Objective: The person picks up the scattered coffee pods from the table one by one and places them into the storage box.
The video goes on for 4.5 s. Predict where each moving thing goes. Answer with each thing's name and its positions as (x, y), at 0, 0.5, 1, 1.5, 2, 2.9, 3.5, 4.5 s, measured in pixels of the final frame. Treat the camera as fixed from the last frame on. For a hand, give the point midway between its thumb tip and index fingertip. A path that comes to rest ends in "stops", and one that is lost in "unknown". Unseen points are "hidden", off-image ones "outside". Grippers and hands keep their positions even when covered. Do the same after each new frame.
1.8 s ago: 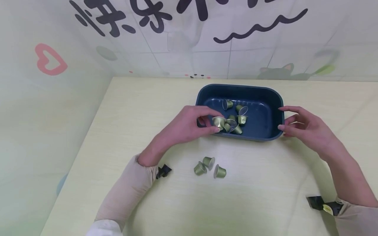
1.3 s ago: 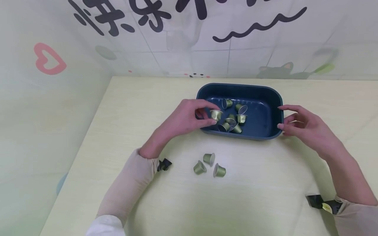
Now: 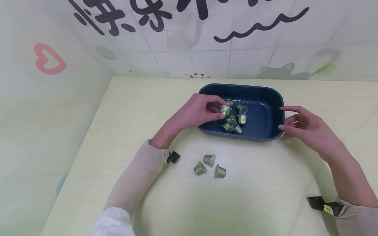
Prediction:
green coffee pod: (225, 110) (227, 110) (231, 109) (231, 109) (233, 110) (234, 113) stops
left hand: (220, 113) (223, 112) (225, 111) (227, 111) (228, 111) (229, 114) (232, 113) (233, 106)

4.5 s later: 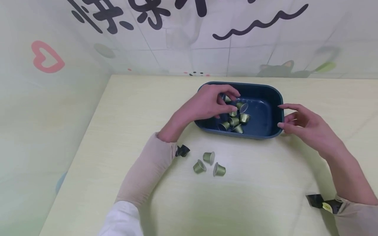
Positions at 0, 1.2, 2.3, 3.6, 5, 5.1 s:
left hand: (232, 104) (218, 118) (208, 128) (198, 146) (193, 173) (193, 174)

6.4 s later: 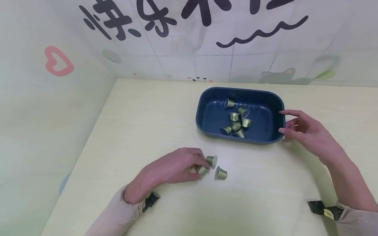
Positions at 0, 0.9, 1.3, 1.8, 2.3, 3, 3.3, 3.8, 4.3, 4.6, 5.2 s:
green coffee pod: (203, 170) (205, 166) (206, 162) (206, 158) (207, 151) (211, 140) (212, 133) (213, 127) (216, 123) (218, 120) (220, 117)
left hand: (199, 173) (201, 168) (202, 166) (203, 162) (205, 155) (208, 143) (209, 137) (211, 131) (215, 126) (216, 125) (219, 121)

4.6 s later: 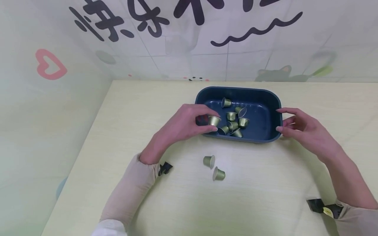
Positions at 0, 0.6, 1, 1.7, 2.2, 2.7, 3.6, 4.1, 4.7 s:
green coffee pod: (214, 121) (217, 117) (217, 114) (221, 114) (223, 115) (224, 116) (225, 115) (228, 116) (228, 117)
left hand: (213, 125) (215, 121) (216, 117) (218, 117) (219, 117) (220, 118) (221, 118) stops

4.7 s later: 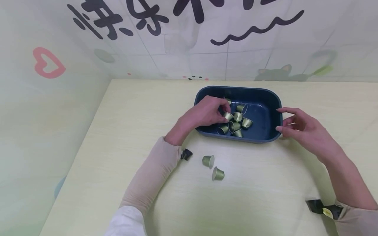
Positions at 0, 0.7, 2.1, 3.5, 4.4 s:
left hand: (223, 118) (224, 117) (228, 118) (221, 139) (215, 154)

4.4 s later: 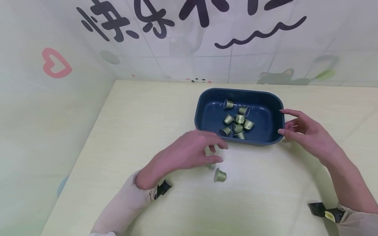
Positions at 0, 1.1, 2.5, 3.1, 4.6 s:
green coffee pod: (211, 165) (211, 165) (210, 166) (210, 165) (215, 155)
left hand: (218, 155) (210, 161) (208, 170) (209, 169) (214, 158)

